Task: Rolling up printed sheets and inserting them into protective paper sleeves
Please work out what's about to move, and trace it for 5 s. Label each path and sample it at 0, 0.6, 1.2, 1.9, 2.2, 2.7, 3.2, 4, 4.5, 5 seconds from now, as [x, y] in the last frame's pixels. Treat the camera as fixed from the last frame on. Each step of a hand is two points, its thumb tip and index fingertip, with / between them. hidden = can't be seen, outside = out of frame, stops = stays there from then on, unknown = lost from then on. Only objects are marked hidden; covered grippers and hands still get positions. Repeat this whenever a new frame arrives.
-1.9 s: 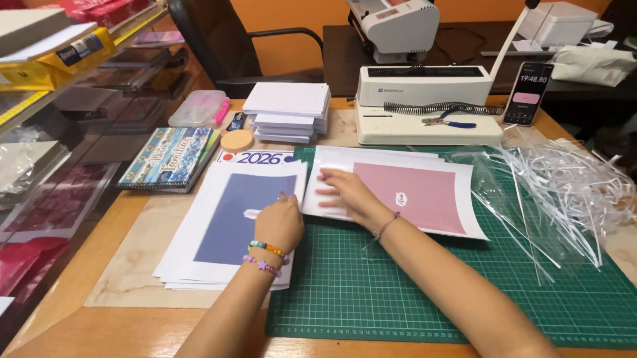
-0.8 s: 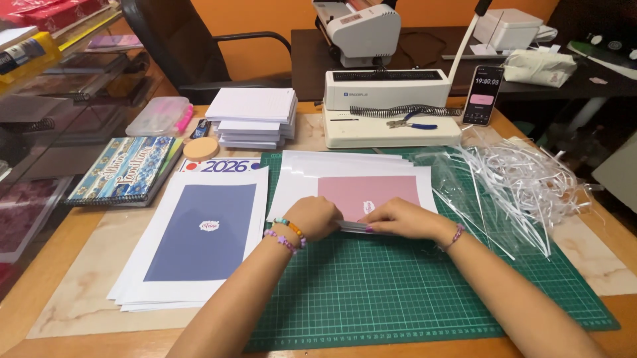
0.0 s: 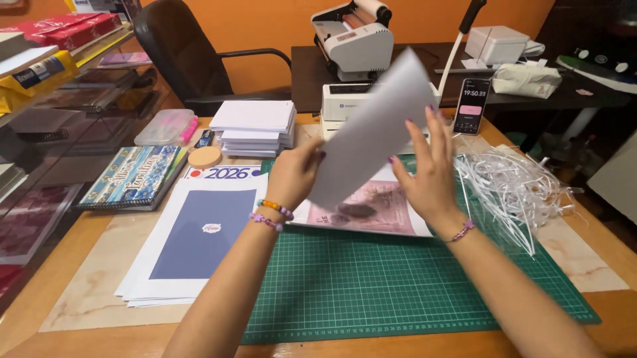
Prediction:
plain pink sheet with small logo: [373, 134] [356, 148] [354, 214] [363, 219] [359, 221] [360, 219] [360, 210] [356, 200] [363, 200] [357, 193]
left hand: [323, 155]/[327, 143] [362, 177]/[393, 163] [332, 229]/[334, 231] [353, 236]/[351, 218] [349, 242]/[350, 218] [348, 234]/[359, 207] [347, 224]/[346, 207] [353, 222]/[349, 195] [349, 220]/[357, 189] [353, 224]/[349, 207]
right hand: [394, 153]/[405, 122] [374, 155]/[372, 139] [386, 230]/[377, 233] [374, 223]/[375, 211] [372, 238]/[363, 220] [368, 240]/[356, 221] [373, 226]/[355, 202] [368, 220]/[356, 184] [369, 227]/[361, 189] [376, 188]/[369, 180]

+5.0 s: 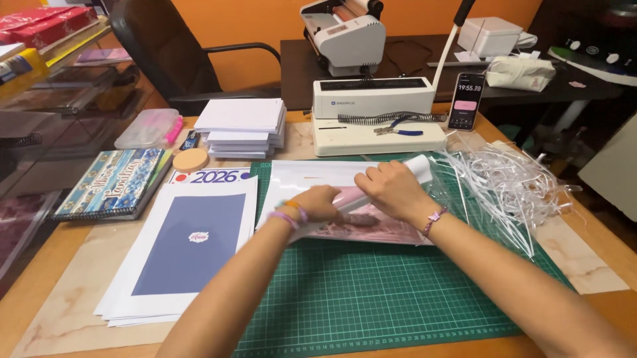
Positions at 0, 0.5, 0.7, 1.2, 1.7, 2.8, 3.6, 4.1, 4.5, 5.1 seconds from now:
plain pink sheet with small logo: [351, 196] [353, 205] [352, 195] [353, 192] [358, 191] [348, 167] [293, 182] [241, 215] [215, 221] [200, 230]
pink sheet with girl illustration: [360, 221] [360, 221] [360, 221] [360, 221] [360, 221] [360, 221] [360, 221] [360, 221] [360, 221] [347, 212]
left hand: [347, 229]/[343, 210] [341, 233]/[343, 222] [327, 196]/[332, 193] [283, 148]/[301, 154] [296, 156]/[317, 171] [298, 190]/[298, 171] [219, 161]/[264, 175] [198, 231]/[192, 201] [242, 234]/[233, 213] [304, 224]/[307, 204]
right hand: [371, 190]/[363, 182] [371, 191]/[366, 188] [371, 206]/[365, 194] [375, 188]/[367, 181] [377, 184]/[368, 179] [403, 152]/[382, 150] [299, 210]/[291, 191] [322, 212]/[314, 199] [314, 241]/[311, 218] [323, 224]/[317, 224]

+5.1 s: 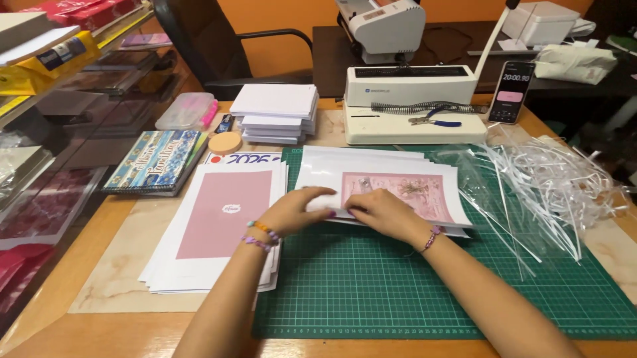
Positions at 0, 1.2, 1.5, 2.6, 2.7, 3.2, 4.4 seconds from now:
pink sheet with girl illustration: [388, 197] [398, 102] [386, 175] [381, 193] [380, 191] [381, 204] [379, 201]
left hand: [333, 211]/[336, 191] [386, 205]/[393, 182] [363, 200]/[378, 186] [339, 219]/[337, 221] [340, 217]/[338, 218] [322, 199]/[320, 201] [321, 189]/[320, 193]
right hand: [352, 212]/[346, 212] [458, 142]/[450, 133] [377, 208]/[375, 205] [424, 212]/[416, 216] [421, 209]/[417, 215] [429, 190]/[434, 201] [377, 223]/[367, 187]

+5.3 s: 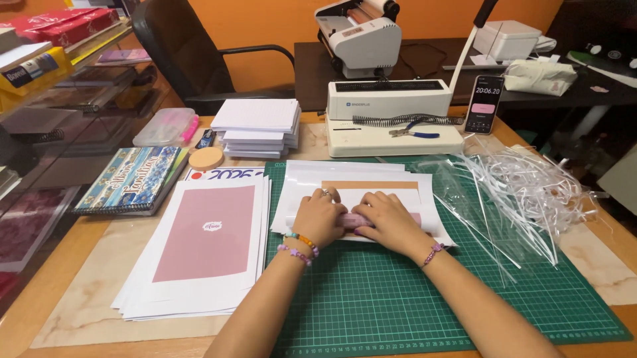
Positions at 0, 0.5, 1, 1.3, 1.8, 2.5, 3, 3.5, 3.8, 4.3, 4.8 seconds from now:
pink sheet with girl illustration: [354, 216] [357, 213] [357, 210] [359, 211] [358, 207] [358, 197] [360, 197] [366, 195] [363, 197] [364, 202] [365, 208]
left hand: [342, 231]/[344, 215] [345, 231]/[344, 216] [342, 224]/[348, 205] [347, 237]/[354, 211] [347, 221]/[353, 199] [355, 224]/[353, 194] [352, 219]/[350, 191] [349, 211]/[353, 190] [342, 193]/[350, 187] [353, 213]/[350, 207] [356, 233]/[348, 229]
right hand: [358, 233]/[356, 216] [363, 231]/[357, 213] [355, 231]/[345, 211] [373, 229]/[354, 205] [374, 227]/[357, 203] [372, 212]/[357, 183] [373, 215]/[363, 186] [373, 211]/[367, 184] [368, 223]/[361, 190] [385, 202]/[377, 189] [383, 194]/[375, 192]

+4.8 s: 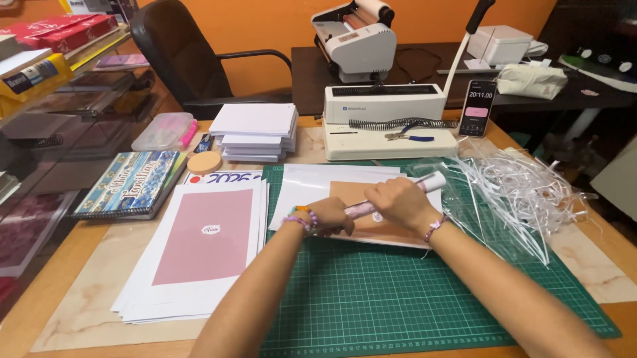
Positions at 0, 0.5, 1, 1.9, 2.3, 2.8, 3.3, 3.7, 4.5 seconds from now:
pink sheet with girl illustration: [361, 209] [371, 189] [366, 162] [312, 206] [294, 234] [239, 224] [213, 239] stops
orange sheet with small logo: [373, 217] [373, 217] [373, 217] [373, 217] [373, 217] [373, 217] [373, 217] [367, 210] [359, 176]
left hand: [353, 234]/[345, 231] [329, 167]/[332, 179] [283, 151]/[316, 158] [253, 161]/[285, 192] [256, 194]/[257, 201] [207, 213]/[188, 201] [239, 215]/[233, 208] [338, 233]/[340, 224] [344, 200]/[355, 188]
right hand: [379, 196]/[372, 193] [384, 192]/[376, 179] [377, 186]/[377, 140] [332, 266]/[309, 207] [334, 247]/[304, 245] [337, 243]/[324, 215] [339, 239]/[332, 234] [349, 230]/[340, 225] [413, 161]/[404, 163]

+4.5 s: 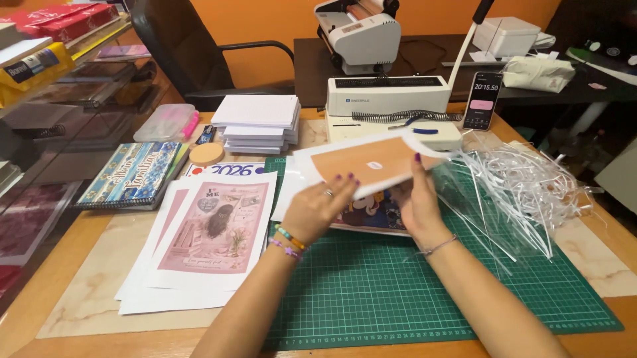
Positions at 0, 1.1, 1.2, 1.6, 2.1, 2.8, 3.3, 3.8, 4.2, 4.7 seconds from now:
orange sheet with small logo: [368, 166] [357, 204] [354, 205] [356, 202] [366, 207] [365, 204] [364, 205] [366, 195] [362, 190] [358, 190]
left hand: [349, 193]/[360, 181] [330, 229]/[340, 222] [328, 229]/[337, 225] [332, 214]/[331, 221] [356, 222]/[364, 198] [349, 223]/[353, 206] [352, 226]/[358, 213] [352, 212]/[359, 189] [360, 214]/[353, 194] [360, 220]/[357, 189]
right hand: [420, 154]/[410, 156] [391, 239]/[369, 229] [400, 242]/[378, 231] [403, 216]/[396, 219] [391, 199]/[391, 202] [373, 224]/[369, 210] [369, 230]/[361, 211] [375, 218]/[360, 193] [370, 216]/[358, 191] [371, 215]/[361, 180]

